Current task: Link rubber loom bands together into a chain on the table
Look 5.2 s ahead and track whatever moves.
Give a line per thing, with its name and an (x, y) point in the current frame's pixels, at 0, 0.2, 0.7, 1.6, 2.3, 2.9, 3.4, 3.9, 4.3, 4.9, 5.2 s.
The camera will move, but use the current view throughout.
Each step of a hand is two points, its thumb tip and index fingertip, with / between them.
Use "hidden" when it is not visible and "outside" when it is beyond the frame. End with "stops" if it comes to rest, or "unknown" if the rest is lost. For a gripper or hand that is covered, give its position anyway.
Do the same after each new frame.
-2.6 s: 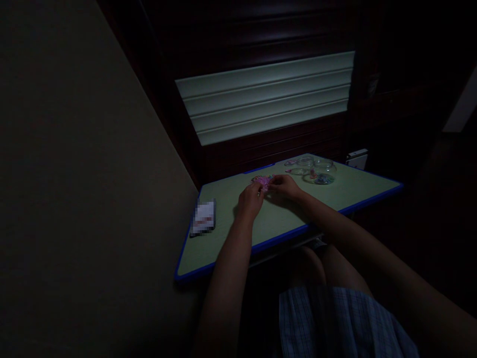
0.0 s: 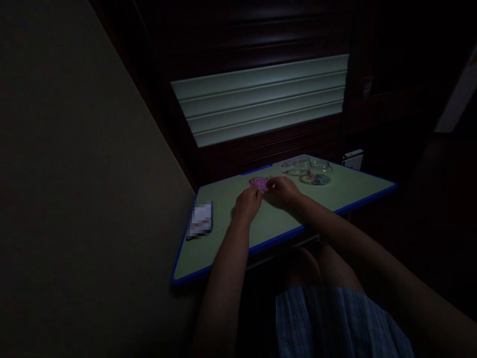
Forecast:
small bluish rubber loom band piece: hidden hidden hidden hidden hidden hidden hidden (276, 179) (271, 179) (262, 190) (262, 190)
right hand: (268, 190)/(267, 188) (271, 186)/(270, 186) (303, 163)/(301, 163) (318, 161)/(316, 160) (286, 178)/(282, 177) (274, 179)/(272, 175) (274, 181)/(272, 179) (277, 179)/(275, 176) (272, 178)/(271, 178) (265, 187)/(265, 188) (265, 188)/(265, 188)

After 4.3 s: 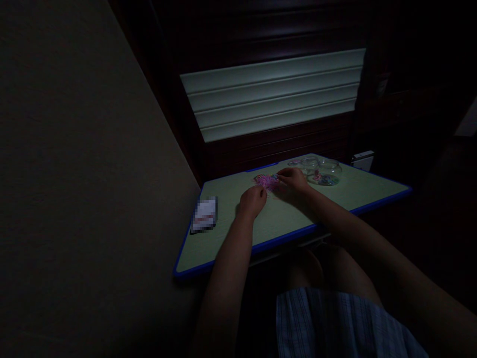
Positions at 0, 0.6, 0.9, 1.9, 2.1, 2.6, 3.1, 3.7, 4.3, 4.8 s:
small bluish rubber loom band piece: (277, 177) (267, 187) stops
left hand: (266, 191)/(265, 195) (266, 188)/(266, 188) stops
right hand: (278, 176)/(276, 176) (270, 185)/(270, 186) (270, 185)/(270, 186) (268, 184)/(274, 191) (268, 187)/(271, 194) (271, 191)/(270, 192) (272, 189)/(271, 189) (271, 185)/(272, 185) (270, 190)/(270, 189) (270, 188)/(270, 189)

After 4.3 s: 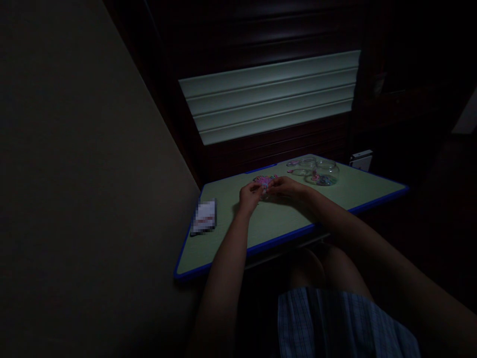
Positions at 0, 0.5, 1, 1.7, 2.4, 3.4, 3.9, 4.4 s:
left hand: (265, 187)/(263, 186) (266, 189)/(264, 188) (266, 188)/(263, 188) (264, 191)/(263, 190) (263, 193)/(264, 191) (263, 195)/(263, 196) stops
right hand: (269, 191)/(268, 191) (269, 189)/(269, 190) (269, 188)/(271, 188) (266, 190)/(267, 192) (270, 190)/(271, 190) (322, 160)/(318, 159) (326, 162)/(323, 161) (302, 166)/(299, 166)

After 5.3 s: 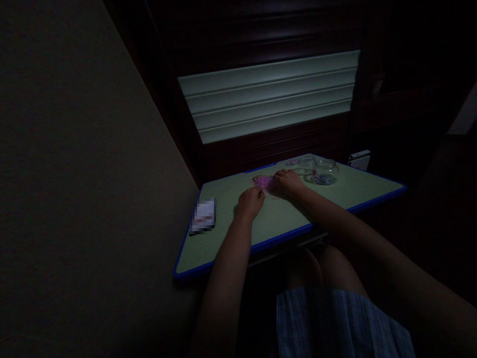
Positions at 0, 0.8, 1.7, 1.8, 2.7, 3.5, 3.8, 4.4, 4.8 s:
right hand: (274, 186)/(276, 182) (280, 181)/(280, 178) (271, 183)/(269, 183) (271, 184)/(269, 183) (269, 189)/(268, 190) (269, 189)/(270, 189) (269, 188)/(268, 189) (269, 187)/(269, 189) (269, 186)/(270, 187)

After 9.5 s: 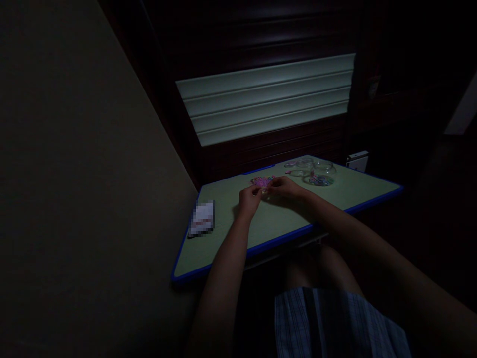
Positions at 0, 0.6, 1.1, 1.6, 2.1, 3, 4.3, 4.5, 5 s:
right hand: (267, 191)/(269, 193) (266, 192)/(268, 192) (268, 193)/(268, 194) (274, 187)/(273, 185) (298, 165)/(297, 166) (328, 162)/(325, 159) (288, 177)/(283, 173) (287, 180)/(283, 176) (281, 184)/(281, 180)

